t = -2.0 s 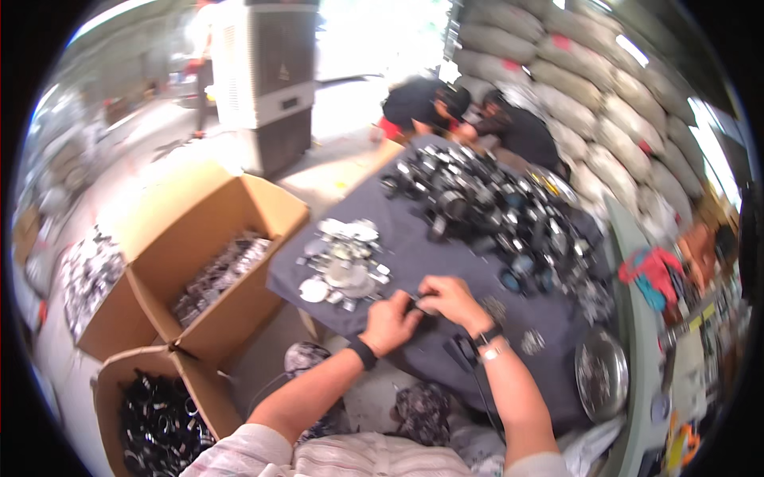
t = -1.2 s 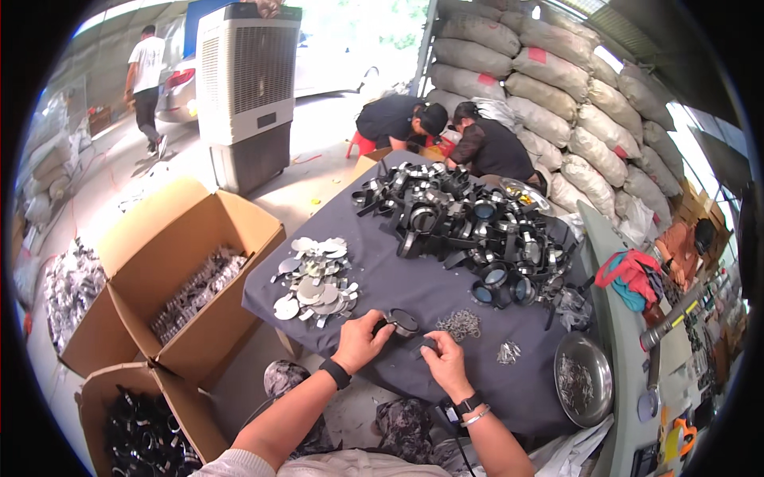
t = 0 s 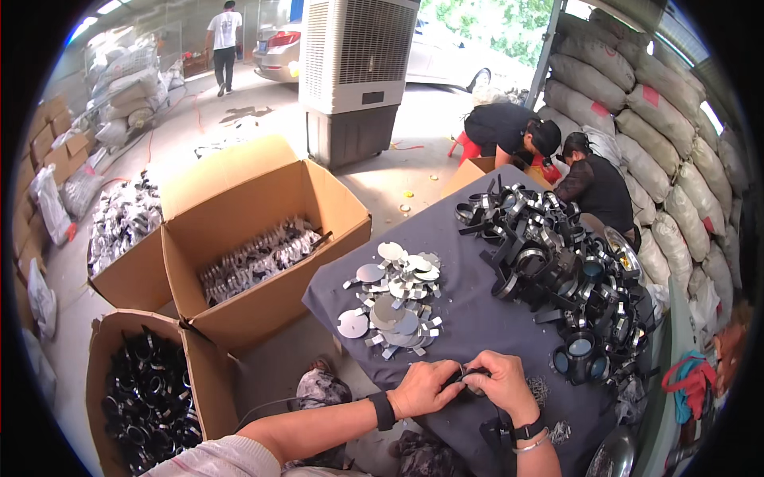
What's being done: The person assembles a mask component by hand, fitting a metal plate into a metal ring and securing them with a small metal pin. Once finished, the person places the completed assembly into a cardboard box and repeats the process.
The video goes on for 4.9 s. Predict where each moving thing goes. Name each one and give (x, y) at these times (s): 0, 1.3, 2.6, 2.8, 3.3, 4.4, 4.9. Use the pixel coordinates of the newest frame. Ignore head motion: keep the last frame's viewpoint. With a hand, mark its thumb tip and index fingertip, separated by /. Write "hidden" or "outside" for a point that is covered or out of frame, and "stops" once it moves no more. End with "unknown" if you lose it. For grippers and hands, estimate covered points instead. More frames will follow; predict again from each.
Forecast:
metal ring assembly with black handle: (466, 376) (480, 385) (474, 381) (480, 381) (483, 384) (473, 377) (466, 380)
flat black hand tool: (475, 372) (487, 362) (343, 249) (366, 211) hidden (479, 391) (477, 385)
right hand: (468, 380)/(474, 375) (493, 358)/(495, 353) (355, 225)/(354, 216) (358, 226)/(363, 223) (487, 427)/(466, 410) (473, 394)/(480, 388) (471, 385)/(477, 379)

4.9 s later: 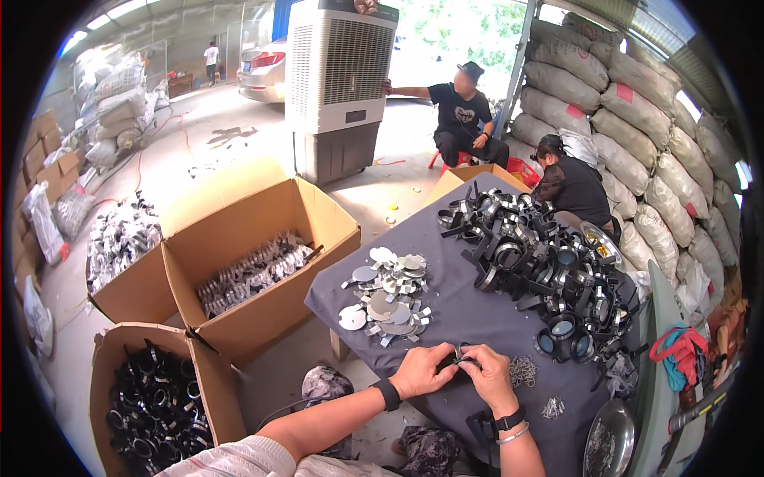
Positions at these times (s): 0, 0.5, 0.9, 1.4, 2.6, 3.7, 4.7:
metal ring assembly with black handle: (457, 358) (461, 361) (461, 350) (449, 358) (552, 249) hidden hidden
flat black hand tool: (468, 361) (467, 364) (470, 359) (458, 358) (489, 402) (483, 390) (488, 389)
left hand: (456, 366)/(453, 352) (455, 373)/(453, 357) (452, 367)/(451, 350) (448, 369)/(443, 355) (546, 246)/(544, 247) (179, 334)/(179, 327) (230, 442)/(224, 435)
right hand: (462, 362)/(467, 355) (462, 366)/(467, 359) (464, 361)/(470, 354) (455, 362)/(463, 354) (481, 400)/(490, 401) (488, 393)/(493, 395) (493, 392)/(498, 394)

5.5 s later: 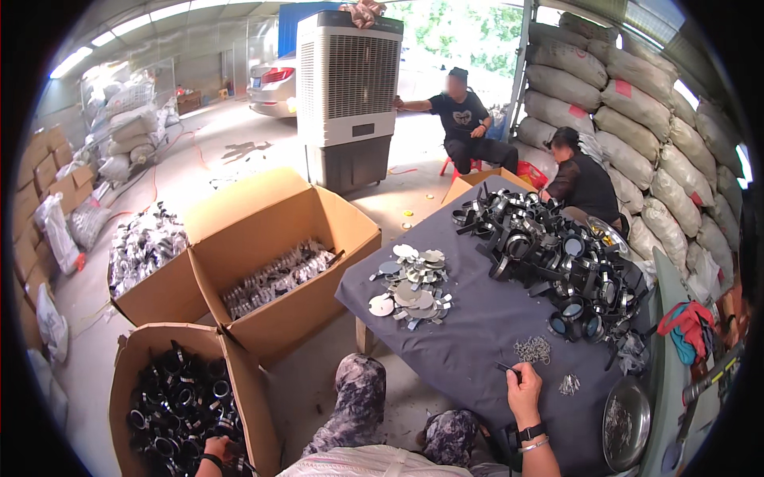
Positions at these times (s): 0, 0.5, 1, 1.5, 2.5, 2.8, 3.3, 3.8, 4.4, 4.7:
metal ring with black handle: hidden hidden hidden (404, 309) (489, 333) (495, 342) (493, 340) (497, 337) (485, 334) (479, 327)
left hand: (228, 437)/(231, 441) (163, 407)/(163, 409) (162, 336)/(159, 340) (389, 300)/(395, 301) (308, 292)/(208, 91) unknown
right hand: (511, 372)/(515, 372) (509, 370)/(512, 365) (506, 371)/(509, 368) (469, 377)/(469, 374) (479, 359)/(484, 369) (480, 371)/(487, 377) (476, 368)/(483, 373) (484, 363)/(486, 369) (473, 362)/(472, 364) (492, 325)/(490, 328)

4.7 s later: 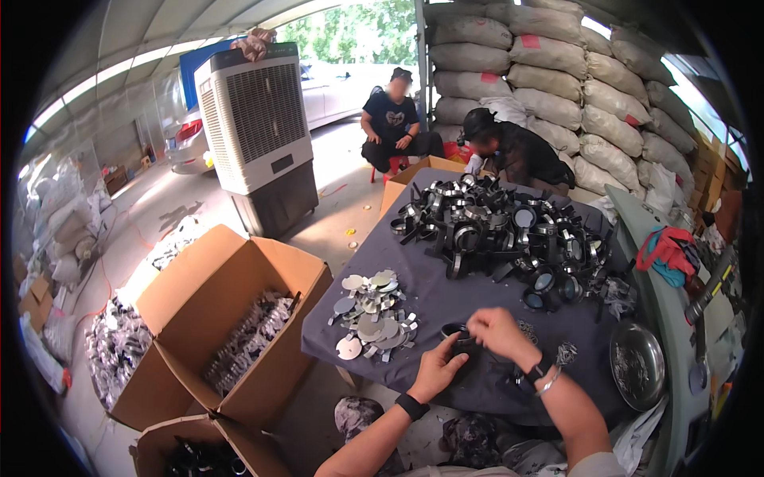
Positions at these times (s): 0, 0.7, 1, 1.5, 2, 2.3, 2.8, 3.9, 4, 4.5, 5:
metal ring with black handle: (455, 334) (462, 359) (463, 354) (462, 345) (461, 336) (457, 331) stops
round metal plate with tab: hidden hidden (345, 305) (390, 317) (450, 331) (491, 338) (460, 330) stops
left hand: (465, 355)/(458, 333) (468, 364)/(465, 351) (471, 360)/(467, 349) (467, 361)/(464, 345) (465, 354)/(460, 332) (461, 351)/(454, 326) (458, 354)/(446, 322) (458, 352)/(457, 335) (454, 349)/(454, 336) stops
right hand: (467, 329)/(466, 333) (348, 302)/(344, 295) (351, 308)/(353, 305) (334, 320)/(331, 316) (466, 338)/(466, 333) (501, 344)/(502, 340) (467, 339)/(466, 337) (463, 347)/(462, 341) (466, 344)/(466, 337) (511, 338)/(515, 327) (511, 319)/(518, 313)

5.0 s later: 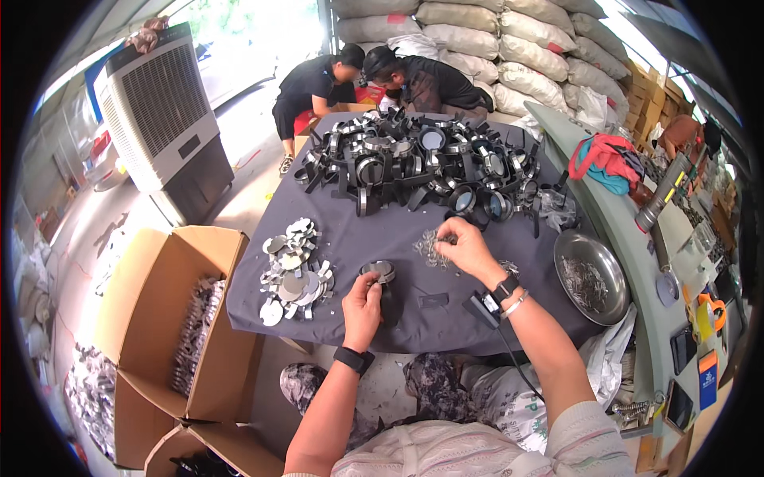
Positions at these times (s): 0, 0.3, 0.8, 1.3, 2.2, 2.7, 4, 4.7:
small metal spring: (437, 242) (426, 231) (426, 256) (388, 285) (378, 283) (370, 283) (378, 283) (377, 284)
right hand: (435, 248)/(441, 241) (425, 235)/(430, 228) (431, 264)/(430, 260) (397, 283)/(398, 279) (389, 286)/(391, 283) (499, 261)/(498, 260) (390, 284)/(390, 275) (383, 282)/(388, 267)

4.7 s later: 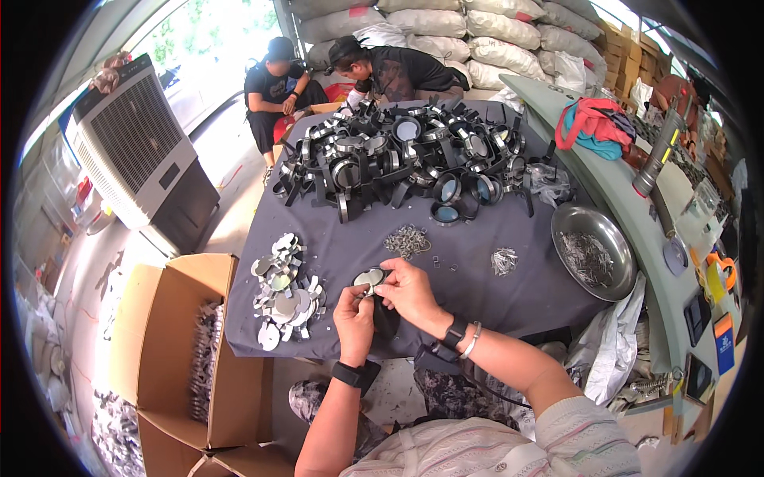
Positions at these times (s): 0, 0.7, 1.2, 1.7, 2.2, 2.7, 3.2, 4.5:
flat black hand tool: hidden (422, 299) (416, 291) (387, 288) (369, 289) (362, 285) (367, 293) (377, 301)
left hand: (367, 296)/(369, 289) (369, 293)/(371, 283) (369, 297)/(365, 287) (367, 300)/(366, 301) (366, 303)/(361, 306) (368, 301)/(355, 302) (362, 296)/(361, 300) (373, 296)/(371, 299)
right hand: (376, 287)/(379, 270) (427, 304)/(426, 297) (415, 300)/(414, 292) (386, 295)/(385, 285) (374, 294)/(371, 283) (368, 292)/(364, 283) (375, 293)/(370, 283) (389, 301)/(386, 290)

